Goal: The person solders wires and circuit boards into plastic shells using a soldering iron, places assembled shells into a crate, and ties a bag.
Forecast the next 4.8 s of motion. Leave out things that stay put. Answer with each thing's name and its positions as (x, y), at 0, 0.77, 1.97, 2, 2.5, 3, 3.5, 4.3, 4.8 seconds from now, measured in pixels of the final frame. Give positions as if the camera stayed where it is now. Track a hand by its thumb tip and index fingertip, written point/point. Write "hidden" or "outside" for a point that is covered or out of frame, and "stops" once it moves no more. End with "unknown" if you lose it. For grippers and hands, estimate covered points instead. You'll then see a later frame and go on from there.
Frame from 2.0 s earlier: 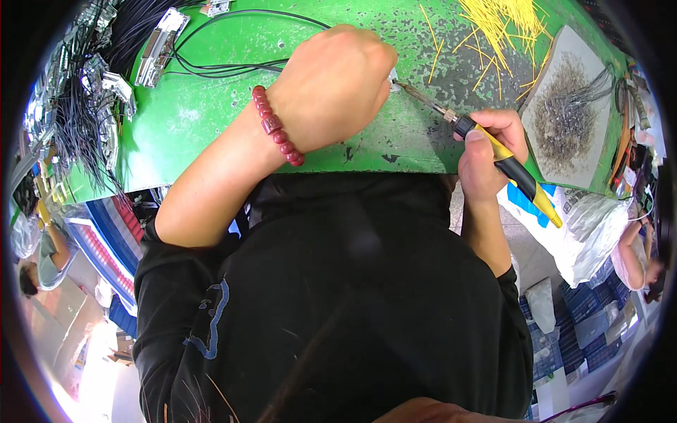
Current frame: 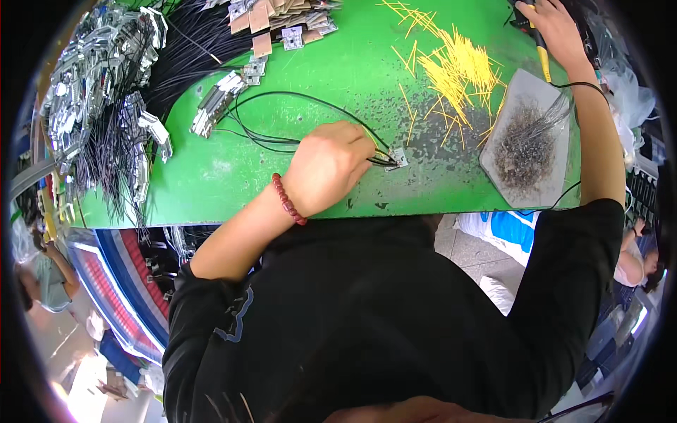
yellow and black soldering iron: (540, 44) (628, 140) (416, 95) (415, 95) (412, 90) (456, 133) (393, 180) (430, 177) (438, 183)
black plastic shell: hidden (553, 43) (365, 79) (366, 80) (363, 83) (346, 96) stops
left hand: (366, 163)/(365, 156) (350, 167)/(359, 142) (320, 79)/(350, 35) (319, 78)/(343, 35) (365, 137)/(371, 132) (361, 152)/(362, 147) (333, 127)/(332, 124) (373, 162)/(368, 159) (377, 156)/(372, 157)
right hand: (518, 17)/(518, 12) (603, 65)/(625, 74) (398, 78)/(384, 61) (397, 77)/(384, 60) (399, 76)/(385, 68) (420, 105)/(414, 90) (365, 183)/(376, 171) (392, 165)/(410, 157) (399, 160)/(414, 152)

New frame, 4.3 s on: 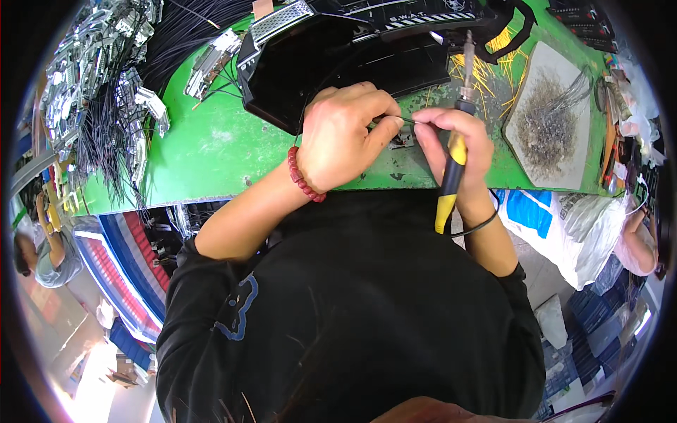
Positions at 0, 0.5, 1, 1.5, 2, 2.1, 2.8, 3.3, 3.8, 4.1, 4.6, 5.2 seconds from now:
yellow and black soldering iron: (459, 143) (469, 149) (462, 145) (472, 147) (466, 150) (477, 145) (439, 146) (440, 145) (559, 188) (566, 203) (557, 187) (556, 176)
left hand: (395, 122)/(389, 119) (400, 115)/(394, 116) (401, 118)/(395, 118) (400, 109)/(393, 110) (397, 106)/(390, 108) (398, 109)/(392, 109) (394, 126)/(394, 121) (395, 124)/(394, 124) (397, 125)/(390, 133) (390, 127)/(390, 127) stops
right hand: (416, 128)/(438, 118) (424, 122)/(443, 112) (419, 117)/(433, 103) (429, 121)/(443, 108) (425, 125)/(437, 113) (431, 116)/(446, 100) (410, 145)/(413, 124) (410, 138)/(417, 115) (569, 199)/(559, 143) (568, 192)/(570, 182) (554, 170)/(557, 161) (550, 163)/(554, 154)

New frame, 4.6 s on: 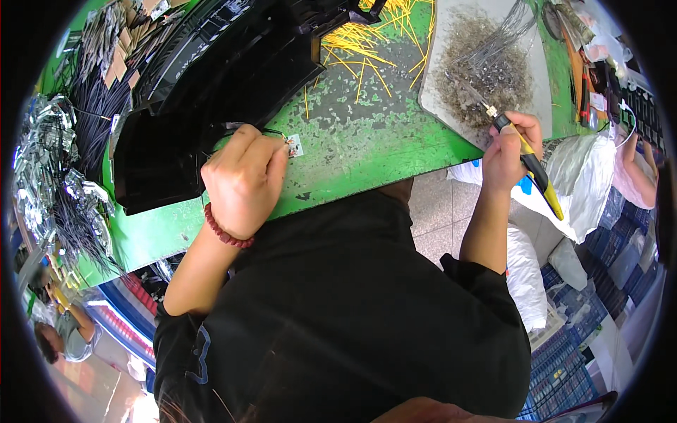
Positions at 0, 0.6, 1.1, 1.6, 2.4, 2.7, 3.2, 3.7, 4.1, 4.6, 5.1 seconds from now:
yellow and black soldering iron: (516, 145) (511, 132) (400, 170) (392, 170) (396, 169) (392, 168) (401, 169) (399, 170) (406, 166) (404, 165) (360, 160)
right hand: (507, 126)/(508, 113) (499, 119)/(503, 106) (374, 164)/(381, 145) (365, 166)/(375, 145) (370, 164)/(379, 145) (364, 165)/(374, 144) (377, 167)/(385, 145) (370, 167)/(378, 147) (380, 166)/(386, 146) (384, 166)/(394, 140) (313, 155)/(322, 133)

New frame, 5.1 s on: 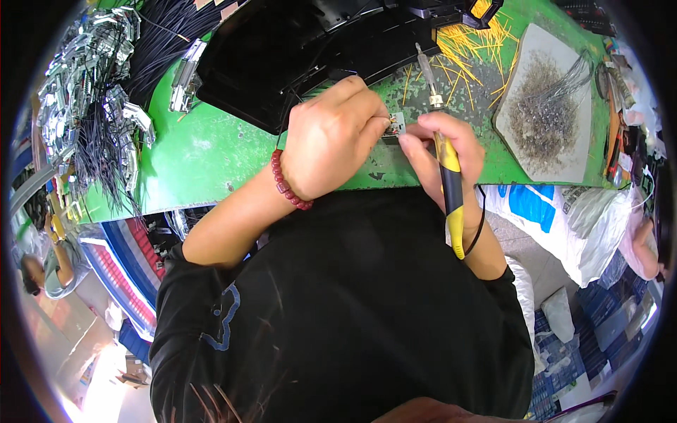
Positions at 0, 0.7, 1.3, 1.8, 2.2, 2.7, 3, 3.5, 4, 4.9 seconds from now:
yellow and black soldering iron: (445, 153) (488, 166) (469, 176) (481, 172) (460, 156) (456, 150) (436, 143) (438, 142) (511, 171) (476, 151)
small circuit board with black wires: (396, 124) (394, 123) (394, 123) (394, 123) (399, 123) (407, 116) (406, 116) (401, 115) (407, 122) (407, 122)
right hand: (400, 137)/(421, 119) (489, 166)/(472, 114) (447, 163)/(454, 151) (468, 161)/(477, 142) (422, 135)/(436, 120) (419, 125)/(428, 115) (415, 130)/(417, 120) (419, 129)/(415, 118) (453, 157)/(497, 133) (426, 131)/(457, 107)

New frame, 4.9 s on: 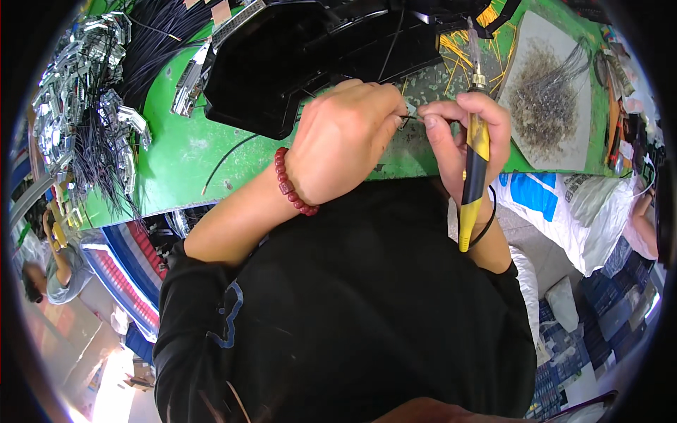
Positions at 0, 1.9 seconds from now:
yellow and black soldering iron: (477, 141) (524, 162)
right hand: (425, 121)/(456, 96) (515, 135)/(513, 100)

